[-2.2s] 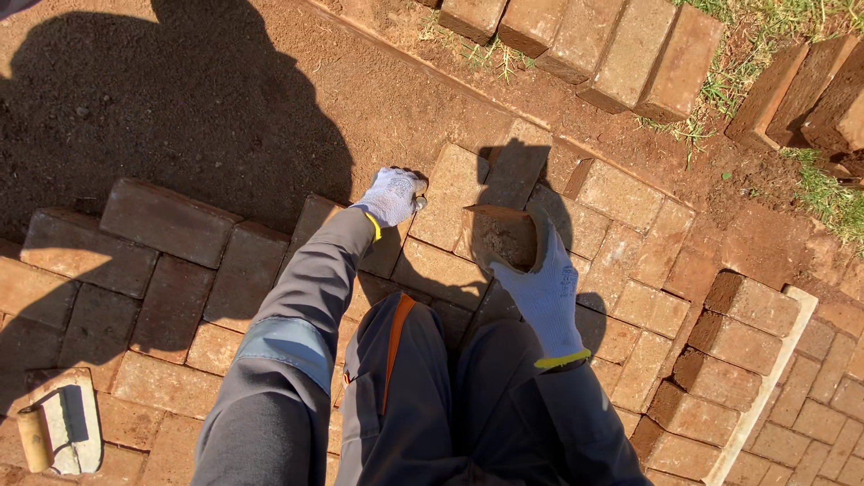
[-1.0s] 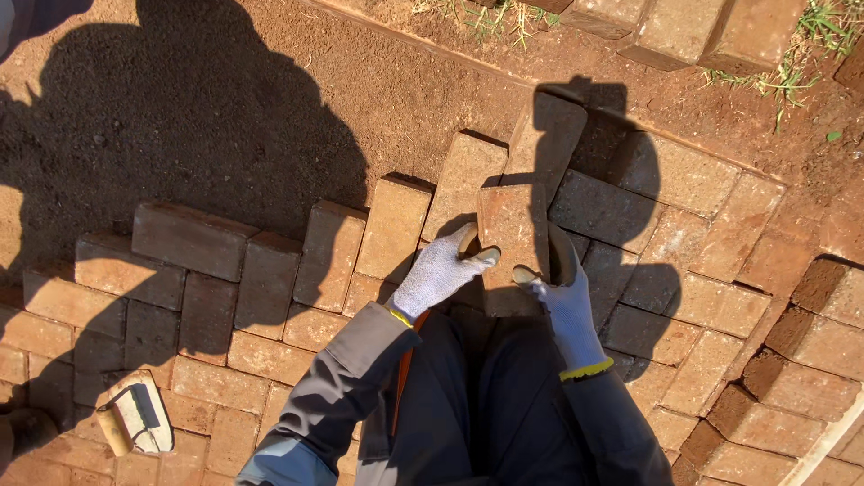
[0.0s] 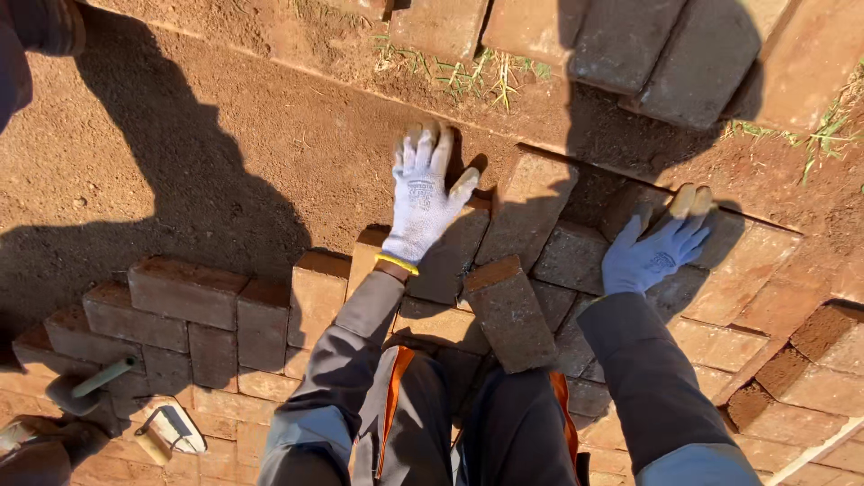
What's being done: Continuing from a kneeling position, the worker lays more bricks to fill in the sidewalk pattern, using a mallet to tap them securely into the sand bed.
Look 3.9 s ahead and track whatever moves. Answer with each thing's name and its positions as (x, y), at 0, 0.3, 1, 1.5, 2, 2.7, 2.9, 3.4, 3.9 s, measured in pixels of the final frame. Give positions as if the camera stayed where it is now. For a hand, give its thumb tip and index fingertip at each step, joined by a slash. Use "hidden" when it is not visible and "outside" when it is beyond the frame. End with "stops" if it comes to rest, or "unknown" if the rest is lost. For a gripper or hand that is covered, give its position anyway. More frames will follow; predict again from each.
reddish-brown paving brick: (510, 315) (510, 315) (510, 315) (510, 315) (510, 315) (502, 326) (457, 222) (449, 160) (436, 161)
left hand: (468, 171)/(435, 129) (469, 172)/(427, 146) (481, 172)/(482, 149) (495, 179)/(494, 175) (516, 222)/(461, 191) (519, 310)/(439, 272) (494, 266)/(428, 182) (460, 214)/(504, 160) (428, 163)/(374, 124)
right hand: (635, 226)/(686, 218) (622, 230)/(678, 219) (624, 224)/(677, 217) (627, 220)/(679, 213) (625, 219)/(675, 215) (620, 223)/(667, 218) (621, 220)/(667, 216) (625, 218)/(672, 214) (623, 217)/(674, 211)

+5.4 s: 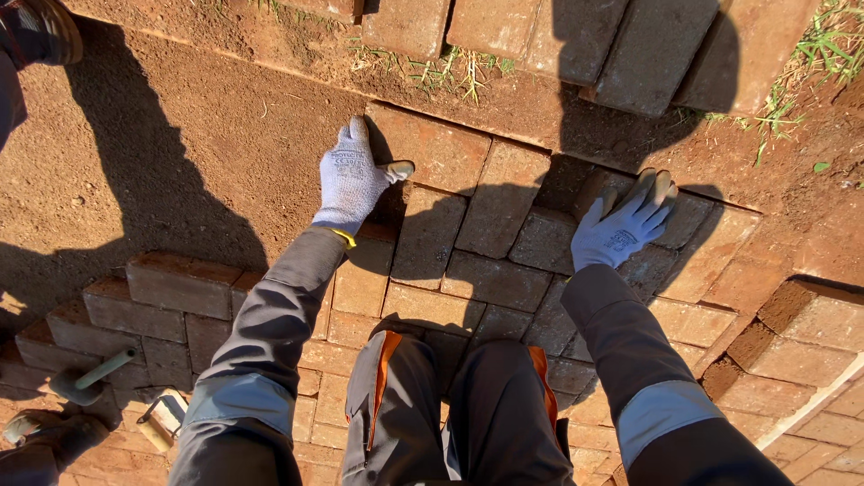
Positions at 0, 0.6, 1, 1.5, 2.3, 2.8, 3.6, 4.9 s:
brown paving brick: (747, 54) (747, 54) (747, 54) (773, 20) (736, 71) (537, 163) (456, 152) (466, 169)
left hand: (409, 176)/(359, 126) (410, 175)/(359, 126) (418, 169)/(357, 124) (435, 245)/(400, 207) (422, 256)/(402, 224) (393, 259)/(354, 235) (320, 320)/(278, 307) (314, 323)/(271, 311)
right hand: (596, 209)/(646, 197) (596, 206)/(647, 196) (615, 195)/(659, 193) (699, 27)/(832, 5) (658, 121)/(708, 97) (499, 222)/(564, 186) (406, 228)/(441, 198) (409, 266)/(448, 227)

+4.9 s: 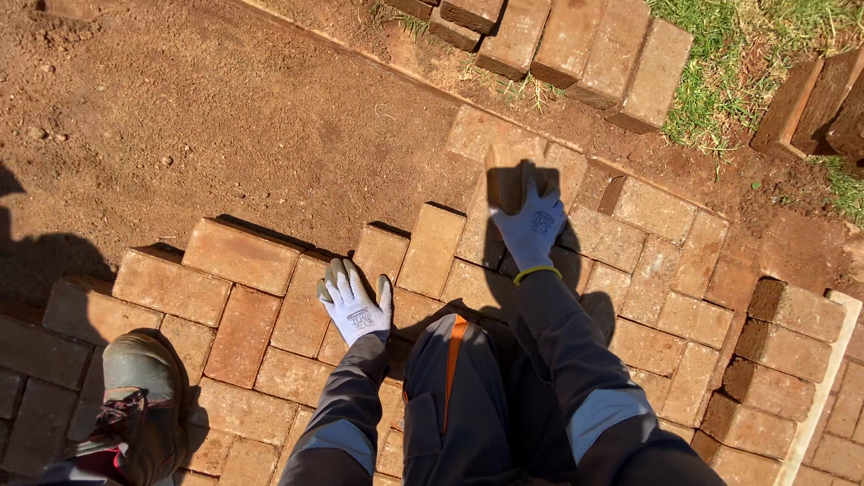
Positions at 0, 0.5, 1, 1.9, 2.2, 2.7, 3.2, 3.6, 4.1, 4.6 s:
brown paving brick: (516, 175) (500, 226) (514, 229) (730, 86) (730, 86) (730, 86) (730, 86) (730, 86) hidden hidden
tan paving brick: (652, 76) (652, 76) (652, 76) (664, 54) (660, 86) (640, 142) (518, 249) (482, 260) (427, 169) (434, 172)
left hand: (386, 283)/(348, 265) (387, 283)/(347, 261) (388, 281)/(349, 260) (391, 273)/(353, 257) (390, 274)/(352, 257) (388, 277)/(353, 258) (435, 262)/(412, 228) (464, 240)/(465, 231) (392, 156)/(376, 142) (409, 161)/(392, 149)
right hand: (493, 218)/(528, 185) (489, 266)/(522, 239) (510, 249)/(565, 221) (613, 101)/(662, 58) (622, 141)/(676, 89) (629, 170)/(662, 148) (509, 305)/(551, 257) (490, 313)/(512, 250) (453, 206)/(468, 139) (461, 198)/(466, 157)

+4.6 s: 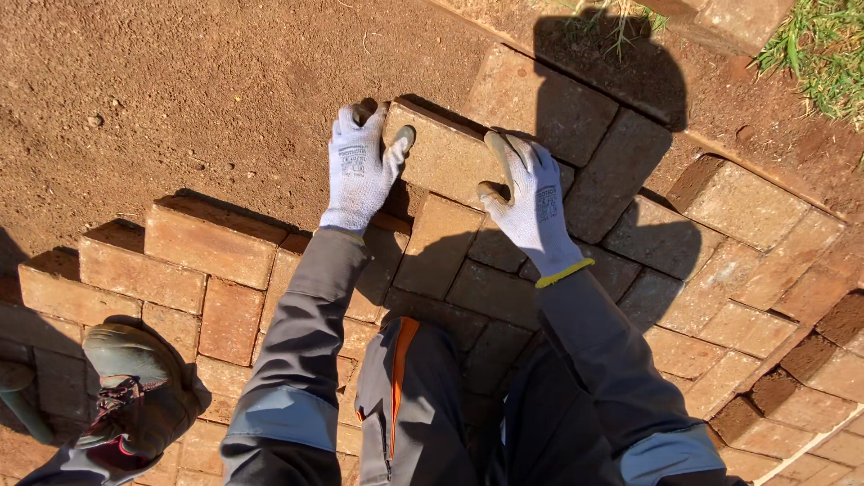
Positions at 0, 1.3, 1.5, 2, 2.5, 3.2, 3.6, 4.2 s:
left hand: (407, 137)/(386, 109) (503, 171)/(475, 134) (492, 177)/(476, 138) (468, 171)/(462, 124) (438, 143)/(417, 103) (547, 175)/(544, 154) (557, 165)/(551, 145) (537, 65)/(523, 28)
right hand: (477, 193)/(489, 138) (629, 145)/(647, 115) (626, 146)/(648, 112) (515, 188)/(513, 163) (488, 174)/(500, 152) (569, 191)/(592, 157) (567, 178)/(574, 147) (601, 114)/(611, 97)

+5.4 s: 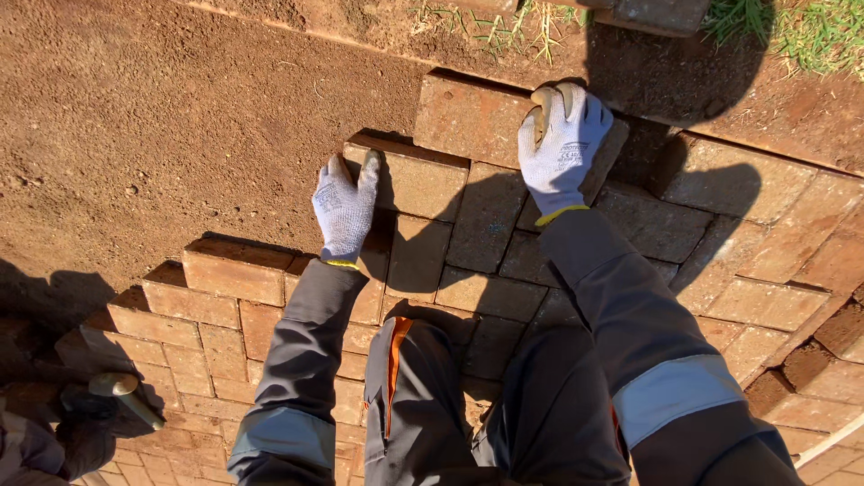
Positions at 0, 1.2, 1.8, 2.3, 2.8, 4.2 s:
left hand: (371, 163)/(350, 177) (510, 194)/(468, 164) (464, 101)/(443, 77) (367, 130)/(353, 125) (478, 186)/(463, 167) (389, 180)/(333, 155)

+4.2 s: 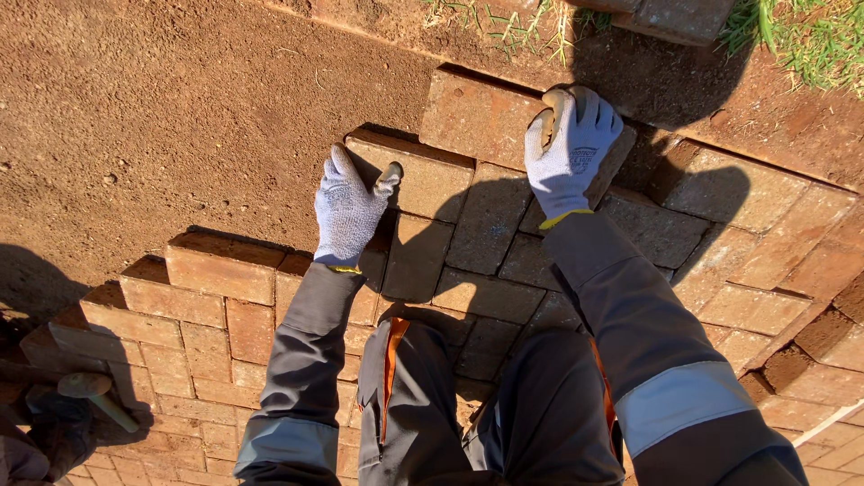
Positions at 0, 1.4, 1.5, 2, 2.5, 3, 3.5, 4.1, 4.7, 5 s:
left hand: (391, 179)/(333, 152) (353, 238)/(335, 231) (354, 237)/(335, 232) (480, 292)/(479, 273) (535, 253)/(525, 235) (616, 157)/(617, 134) (619, 144)/(609, 125) (619, 141)/(609, 127) (516, 243)/(499, 218) (426, 273)/(392, 250)
right hand: (553, 123)/(550, 106) (612, 232)/(616, 209) (590, 241)/(609, 213) (553, 285)/(561, 266) (588, 259)/(588, 235) (625, 161)/(646, 140) (627, 162)/(641, 146) (631, 165)/(637, 135) (617, 138)/(645, 121) unknown

